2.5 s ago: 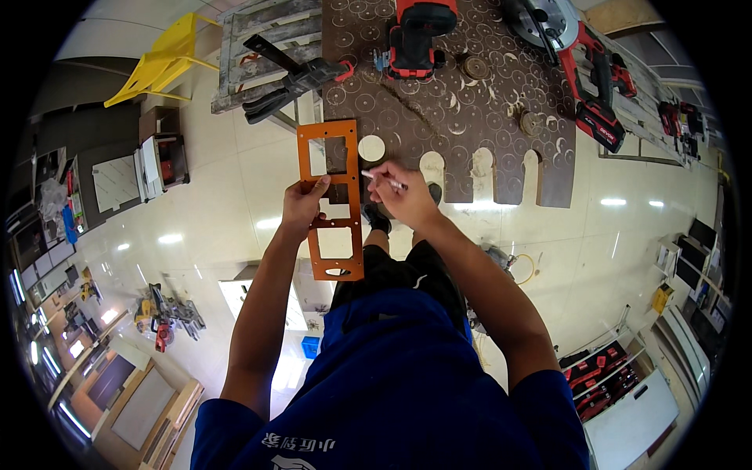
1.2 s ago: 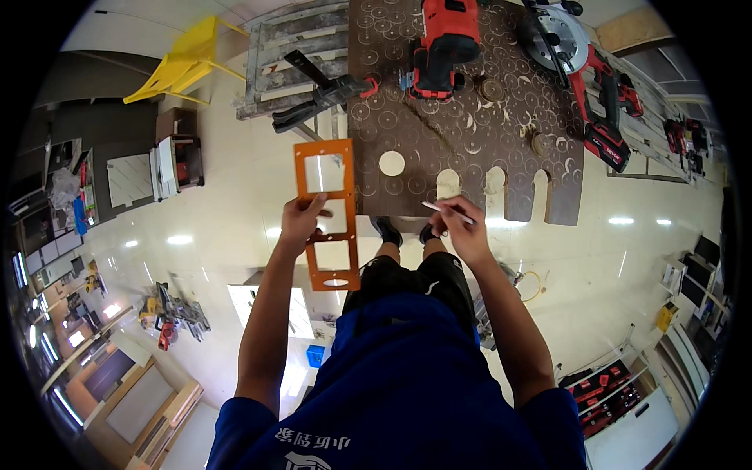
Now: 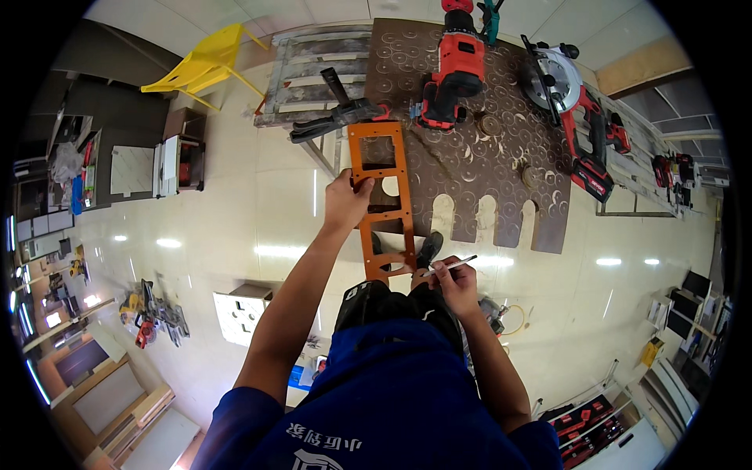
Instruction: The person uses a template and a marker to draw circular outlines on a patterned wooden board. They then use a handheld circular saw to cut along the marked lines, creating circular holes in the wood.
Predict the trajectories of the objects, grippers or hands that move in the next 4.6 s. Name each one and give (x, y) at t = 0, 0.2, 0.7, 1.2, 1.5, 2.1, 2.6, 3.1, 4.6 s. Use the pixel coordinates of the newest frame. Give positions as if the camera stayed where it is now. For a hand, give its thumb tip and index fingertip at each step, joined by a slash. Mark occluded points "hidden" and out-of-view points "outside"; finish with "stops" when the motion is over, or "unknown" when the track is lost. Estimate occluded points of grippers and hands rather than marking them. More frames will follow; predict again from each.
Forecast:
orange template with cutouts: (383, 200) (376, 195) (372, 201) (373, 200) (375, 194) (372, 208) (372, 215) (372, 218) hidden
white marker: (451, 266) (454, 266) (455, 263) (441, 233) (436, 229) (435, 233) (438, 226) (441, 224) (439, 220)
left hand: (373, 179)/(362, 181) (364, 184)/(351, 175) (377, 199)/(377, 176) (386, 211)/(389, 186) (388, 204)/(392, 178) (386, 229)/(384, 187) (389, 239)/(383, 194) (390, 244)/(384, 197) unknown
right hand: (436, 263)/(433, 269) (438, 263)/(436, 269) (439, 262)/(438, 268) (427, 232)/(424, 239) (422, 226)/(419, 232) (424, 230)/(420, 237) (425, 224)/(421, 229) (428, 220)/(423, 224) (426, 216)/(421, 219)

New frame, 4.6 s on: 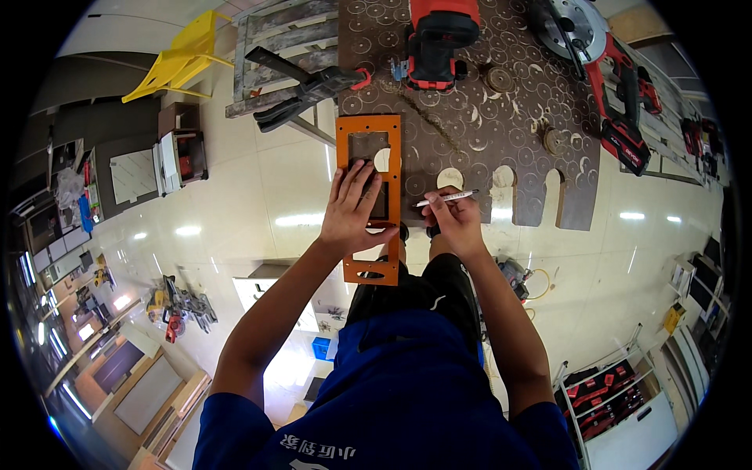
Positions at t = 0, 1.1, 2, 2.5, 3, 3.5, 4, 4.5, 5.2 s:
white marker: (447, 199) (428, 182) (430, 183) (430, 183) (430, 183) (429, 182) (429, 182) (429, 182) (429, 198)
right hand: (430, 196)/(425, 198) (418, 179)/(412, 173) (418, 179)/(412, 173) (418, 179)/(411, 173) (418, 178)/(411, 174) (418, 179)/(411, 173) (418, 178)/(410, 173) (418, 180)/(410, 177) (415, 196)/(411, 191)

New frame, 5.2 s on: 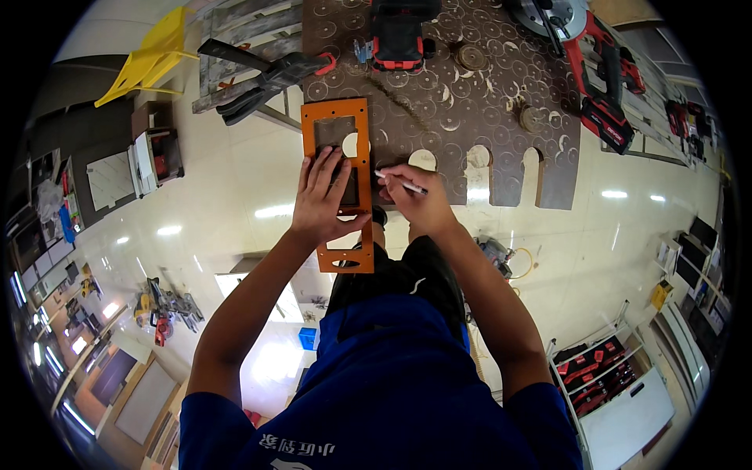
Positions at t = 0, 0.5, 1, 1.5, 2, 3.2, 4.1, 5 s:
white marker: (401, 182) (400, 177) (400, 186) (399, 168) (398, 177) (398, 196) (396, 205) (397, 215)
right hand: (386, 181)/(382, 175) (386, 175)/(380, 167) (386, 183)/(382, 177) (387, 168)/(379, 160) (384, 175)/(381, 170) (384, 196)/(381, 187) (384, 203)/(382, 195) (384, 203)/(382, 196)

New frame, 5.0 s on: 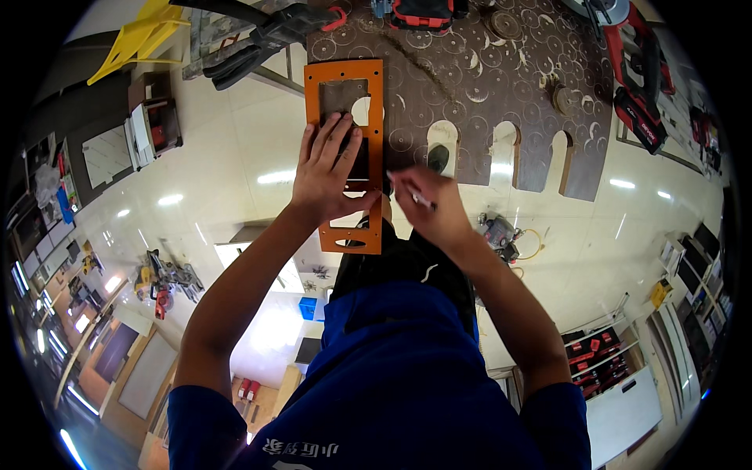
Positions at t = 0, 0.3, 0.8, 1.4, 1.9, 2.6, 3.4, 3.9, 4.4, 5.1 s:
orange template with cutouts: (348, 157) (348, 158) (348, 158) hidden hidden (346, 159) (349, 161) (365, 142) (347, 197) (483, 75)
white marker: (412, 192) (413, 148) (413, 181) (412, 189) (412, 163) (408, 201) (483, 218) (466, 212) (528, 194) (546, 41)
right hand: (398, 178)/(396, 169) (399, 150)/(397, 141) (396, 173)/(397, 168) (397, 176)/(395, 167) (395, 156)/(395, 147) (396, 184)/(396, 174) (468, 212)/(458, 196) (454, 207)/(455, 176) (522, 207)/(530, 164) (574, 73)/(568, 60)

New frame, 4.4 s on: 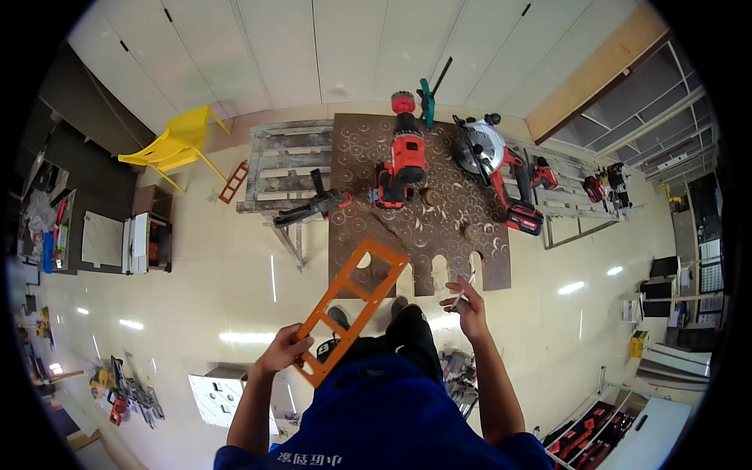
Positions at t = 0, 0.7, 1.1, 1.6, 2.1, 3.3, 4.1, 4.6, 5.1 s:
orange template with cutouts: (349, 309) (422, 232) (427, 219) (427, 210) (437, 216) stops
white marker: (461, 295) (455, 201) hidden hidden hidden hidden hidden hidden hidden
red and silver circular saw: (495, 170) (495, 170) (496, 176) (495, 173) (558, 198) (339, 381) (349, 370) (345, 379) (337, 373)
left hand: (315, 337)/(313, 340) (414, 268)/(408, 273) (419, 252)/(417, 257) (414, 251)/(401, 240) (556, 295)/(543, 258) (351, 427)/(345, 410) (370, 398)/(359, 398) (374, 398)/(364, 396) (369, 398)/(339, 382)
right hand: (459, 304)/(458, 277) (474, 213)/(470, 207) (510, 184)/(506, 185) (503, 188)/(497, 176) (543, 262)/(548, 246) (417, 340)/(409, 330) (356, 349)/(375, 342) (354, 351)/(375, 346) (347, 361)/(364, 351)

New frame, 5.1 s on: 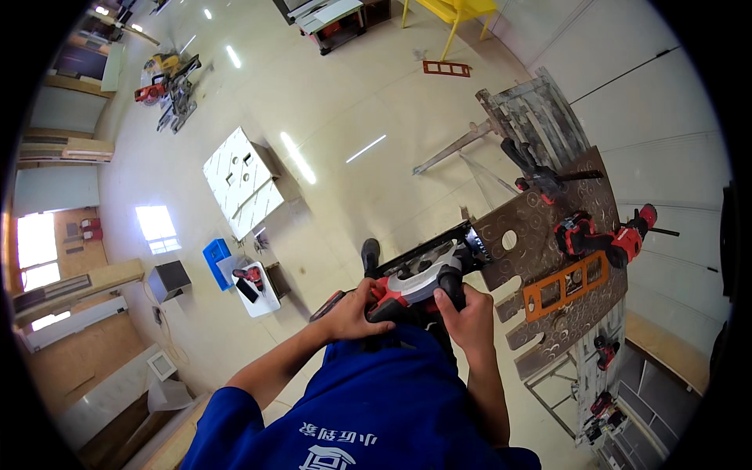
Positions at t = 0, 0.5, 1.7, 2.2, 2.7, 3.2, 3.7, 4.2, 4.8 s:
red and silver circular saw: (405, 286) (422, 278) (424, 300) (426, 298) stops
left hand: (392, 330)/(383, 287) (386, 320)/(382, 300) (396, 346)/(387, 333) (418, 337)/(404, 325) (417, 334)/(403, 322) (417, 329)/(402, 318) stops
right hand: (436, 292)/(448, 299) (431, 290)/(446, 299) (461, 312)/(467, 314) (491, 292)/(492, 313) (491, 288)/(492, 313) (489, 285)/(490, 313) stops

